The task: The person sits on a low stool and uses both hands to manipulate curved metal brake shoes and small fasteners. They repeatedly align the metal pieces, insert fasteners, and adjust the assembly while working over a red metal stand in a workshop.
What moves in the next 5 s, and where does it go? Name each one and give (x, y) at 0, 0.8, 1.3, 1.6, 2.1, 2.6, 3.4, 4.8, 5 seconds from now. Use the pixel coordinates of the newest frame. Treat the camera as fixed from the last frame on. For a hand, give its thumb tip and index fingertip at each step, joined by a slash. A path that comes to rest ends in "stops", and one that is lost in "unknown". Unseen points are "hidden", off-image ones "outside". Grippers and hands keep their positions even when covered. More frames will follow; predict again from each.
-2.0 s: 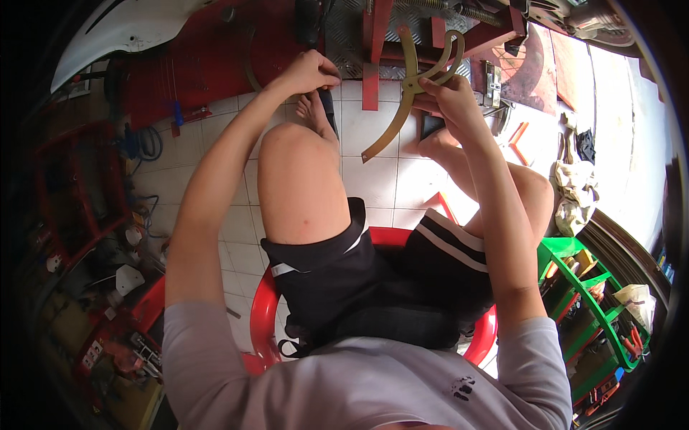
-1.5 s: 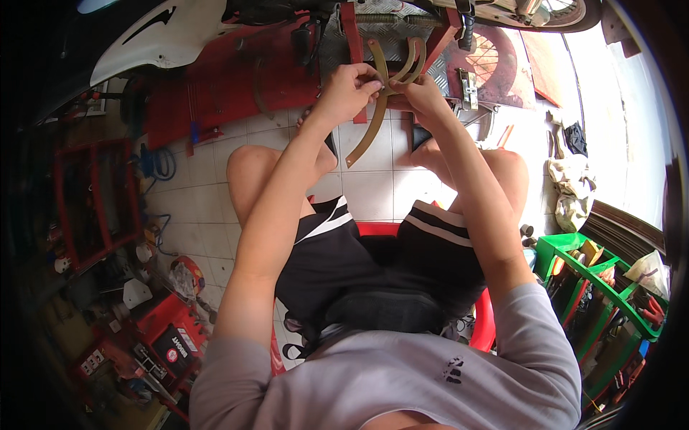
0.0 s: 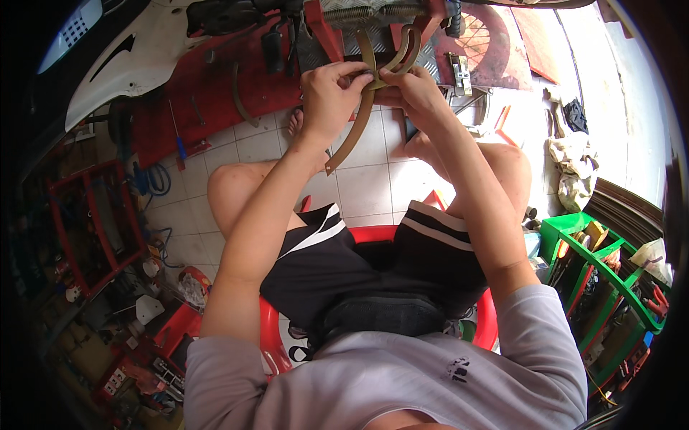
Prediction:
curved brass-coloured metal arm assembly: (374, 84) (377, 81) (377, 80) (377, 79) (374, 79) (377, 79) (383, 73) (375, 76) (389, 84)
small metal bolt: (368, 73) hidden hidden (373, 70) (369, 69) (371, 70) hidden (351, 57) (332, 59)
left hand: (367, 76)/(366, 65) (372, 78)/(373, 73) (373, 78)/(372, 69) (373, 74)/(373, 63) (370, 71)/(369, 61) (374, 75)/(371, 62) (371, 80)/(378, 68) (352, 60)/(353, 55) (335, 64)/(337, 58)
right hand: (382, 70)/(374, 74) (385, 68)/(375, 70) (384, 65)/(373, 67) (383, 66)/(373, 67) (383, 66)/(373, 70) (382, 67)/(374, 69) (380, 68)/(371, 70) (386, 65)/(381, 67) (393, 69)/(390, 70)

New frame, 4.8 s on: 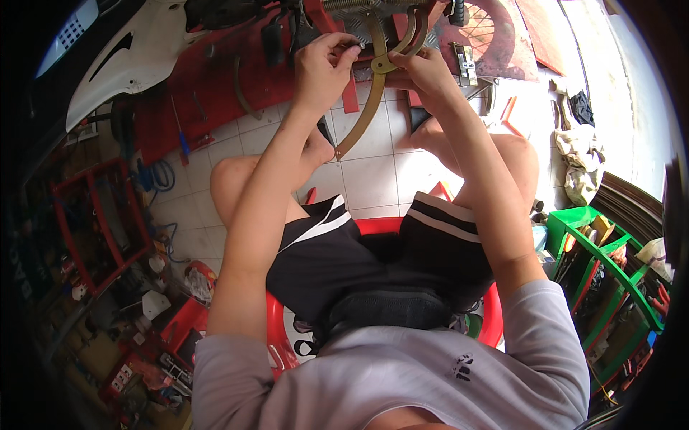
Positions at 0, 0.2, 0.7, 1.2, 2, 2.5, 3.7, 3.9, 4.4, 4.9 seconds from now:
curved brass-coloured metal arm assembly: (381, 66) (396, 74) (386, 77) (386, 84) (418, 93) (414, 87) (399, 82) stops
small metal bolt: (356, 46) (337, 49) (375, 62) (376, 65) hidden hidden (384, 60) stops
left hand: (358, 50)/(359, 45) (340, 54)/(341, 48) (377, 67)/(376, 57) (374, 66)/(375, 46) (368, 76)/(375, 75) (375, 74)/(380, 72) (378, 64)/(377, 57) (381, 65)/(381, 57) (386, 66)/(389, 56) (380, 58)/(379, 51)
right hand: (392, 55)/(387, 57) (399, 59)/(396, 60) (385, 61)/(383, 65) (381, 63)/(378, 67) (408, 69)/(408, 73) (405, 62)/(404, 66) (393, 64)/(394, 68) (394, 62)/(393, 68) (395, 61)/(396, 68) (395, 56)/(392, 63)

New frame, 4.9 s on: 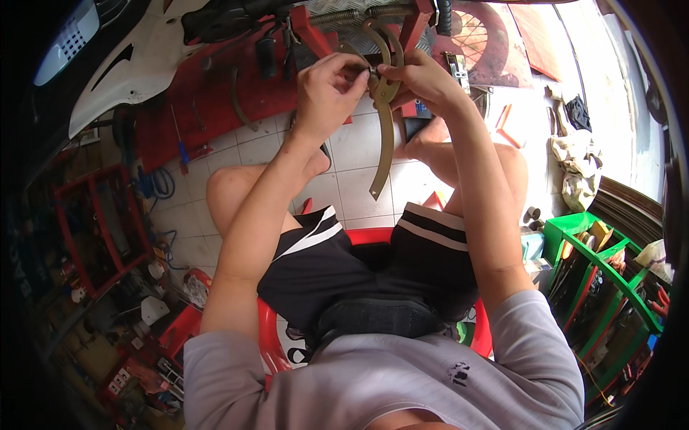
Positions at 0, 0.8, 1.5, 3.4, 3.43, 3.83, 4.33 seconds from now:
small metal bolt: (370, 70) (351, 60) hidden (373, 92) stops
left hand: (364, 71)/(363, 64) (352, 67)/(353, 57) (376, 99)/(376, 101) (370, 97)/(376, 81) stops

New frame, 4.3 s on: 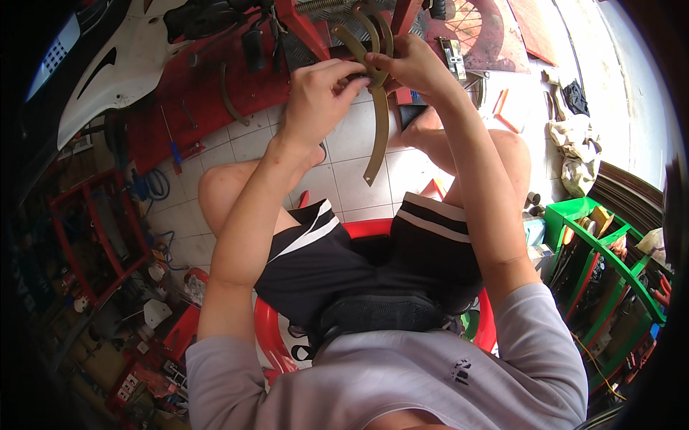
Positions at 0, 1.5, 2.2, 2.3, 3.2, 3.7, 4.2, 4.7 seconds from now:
small metal bolt: (365, 76) (366, 77) (365, 71) (364, 71) (363, 74) (362, 62) (365, 77) (366, 74)
left hand: (363, 84)/(364, 70) (366, 87)/(364, 69) (368, 80)/(367, 64) (367, 79)/(365, 64) (364, 80)/(365, 64) (365, 69)/(354, 62) (361, 67)/(369, 91) (350, 66)/(356, 71)
right hand: (368, 58)/(376, 60) (367, 56)/(376, 59) (368, 53)/(374, 58) (366, 53)/(373, 58) (367, 52)/(372, 55) (363, 44)/(362, 50) (373, 53)/(367, 64) (375, 49)/(367, 59)

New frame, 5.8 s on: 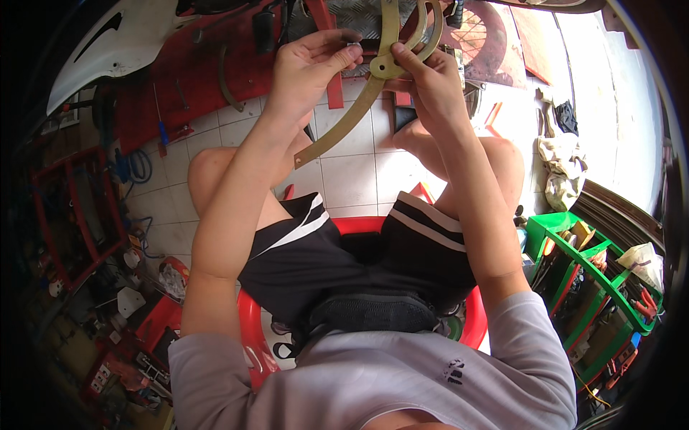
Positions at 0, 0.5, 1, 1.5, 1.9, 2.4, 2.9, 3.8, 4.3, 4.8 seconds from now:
curved brass-coloured metal arm assembly: (383, 68) (385, 66) (385, 66) (384, 65) (381, 66) (383, 65) (379, 67) (388, 53) (389, 50) (379, 49)
small metal bolt: (354, 41) (358, 41) (369, 60) (376, 65) (369, 64) (368, 62) (371, 68) (380, 59) (381, 55) (373, 53)
left hand: (354, 48)/(360, 38) (356, 51)/(363, 40) (372, 67)/(373, 53) (372, 67)/(375, 57) (371, 66)/(375, 55) (370, 69)/(373, 55) (371, 71)/(378, 58) (384, 61)/(383, 57) (388, 66)/(386, 53) (377, 65)/(371, 42)
right hand: (397, 45)/(385, 48) (399, 44)/(387, 49) (390, 45)/(385, 52) (389, 47)/(386, 50) (389, 48)/(386, 54) (387, 46)/(385, 55) (385, 49)/(383, 58) (397, 37)/(391, 36) stops

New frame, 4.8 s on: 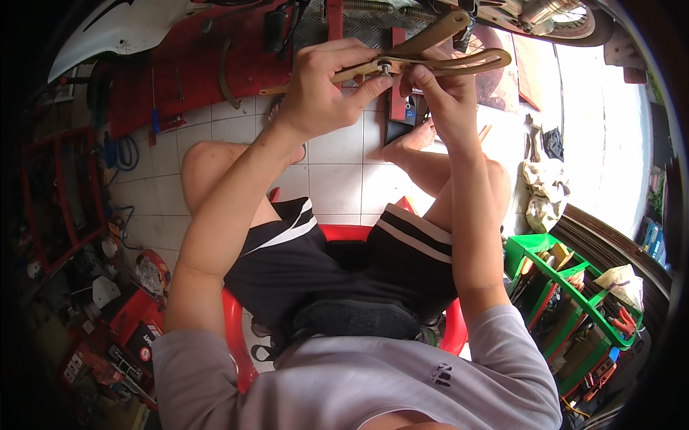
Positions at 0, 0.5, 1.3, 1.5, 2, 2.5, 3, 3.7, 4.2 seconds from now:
curved brass-coloured metal arm assembly: (390, 64) (361, 58) (360, 99) (365, 92) (382, 61) (380, 48) (377, 47) (362, 49) (360, 48)
small metal bolt: (384, 68) (359, 63) (354, 104) (357, 100) (368, 62) (366, 48) (367, 49) hidden hidden
left hand: (387, 79)/(384, 57) (359, 76)/(357, 45) (339, 109)/(351, 90) (343, 101)/(361, 80) (358, 69)/(360, 56) (363, 59)/(360, 47) (369, 57)/(364, 50) (349, 52)/(367, 48) (346, 48)/(363, 47)
right hand: (413, 66)/(406, 51) (511, 78)/(399, 46) (376, 105)/(350, 97) (386, 98)/(357, 89) (396, 79)/(362, 51) (388, 65)/(372, 37) (386, 62)/(367, 41) (376, 65)/(368, 43) (372, 67)/(362, 43)

